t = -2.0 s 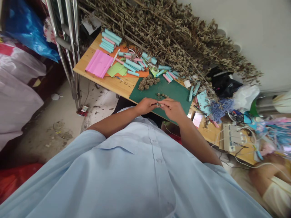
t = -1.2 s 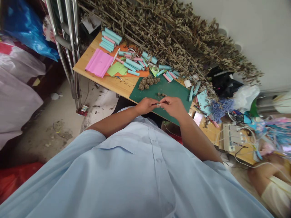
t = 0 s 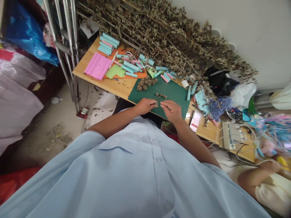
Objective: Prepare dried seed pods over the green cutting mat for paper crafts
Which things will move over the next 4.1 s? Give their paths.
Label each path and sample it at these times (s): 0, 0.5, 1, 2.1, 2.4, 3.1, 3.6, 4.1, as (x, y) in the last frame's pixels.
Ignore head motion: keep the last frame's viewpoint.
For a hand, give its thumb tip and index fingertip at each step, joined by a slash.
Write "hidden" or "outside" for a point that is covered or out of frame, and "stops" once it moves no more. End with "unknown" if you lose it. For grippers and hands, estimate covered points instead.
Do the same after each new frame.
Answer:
left hand: (157, 106)/(157, 107) (156, 106)/(157, 106) (157, 107)/(157, 107) (157, 106)/(156, 107) (156, 104)/(156, 106) (154, 103)/(158, 101) stops

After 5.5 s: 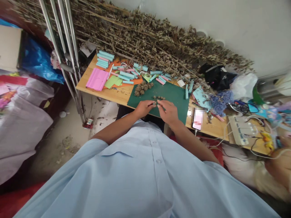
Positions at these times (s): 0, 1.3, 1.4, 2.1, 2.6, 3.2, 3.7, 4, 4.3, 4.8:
small rolled paper tube: (155, 104) (154, 105) (155, 104) (155, 105) (152, 103) (151, 102) (149, 101) (149, 101) (148, 101) (151, 100)
left hand: (155, 105)/(156, 106) (155, 106)/(157, 104) (155, 106)/(157, 104) (154, 106)/(156, 104) (154, 105)/(156, 106) (154, 105)/(155, 105) (152, 100)/(152, 99) (151, 101)/(151, 99) (149, 101)/(150, 99) (152, 101)/(152, 99)
right hand: (158, 105)/(155, 102) (161, 105)/(158, 99) (161, 106)/(159, 99) (159, 106)/(158, 101) (157, 109)/(151, 102) (158, 107)/(152, 100) (154, 120)/(152, 113) (149, 114)/(151, 104) (146, 117)/(147, 106) (161, 103)/(158, 104)

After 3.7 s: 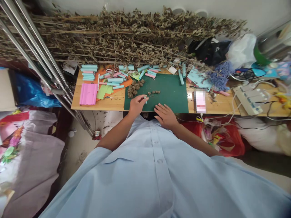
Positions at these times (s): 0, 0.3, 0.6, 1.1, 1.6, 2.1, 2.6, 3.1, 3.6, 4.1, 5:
small rolled paper tube: (145, 99) (145, 99) (144, 100) (147, 98) (146, 96) (143, 98) (148, 98) (151, 100) stops
small round dried seed pod: (159, 92) (159, 92) (159, 92) (159, 92) (159, 92) (159, 92) (159, 92) (157, 92) (157, 93) (159, 95) (159, 101)
left hand: (148, 98)/(147, 97) (146, 99)/(146, 97) (145, 99)/(146, 97) (148, 99)/(148, 97) (146, 90)/(144, 90) (141, 92)/(141, 93) (150, 100)/(149, 98) (153, 101)/(153, 100) stops
right hand: (155, 117)/(152, 111) (148, 113)/(148, 102) (146, 116)/(145, 105) (157, 98)/(156, 99) (159, 98)/(157, 99) (159, 98)/(157, 99) (161, 97)/(158, 98) (156, 94)/(155, 90) (157, 92)/(155, 92) (160, 95)/(160, 93) (160, 100)/(160, 98)

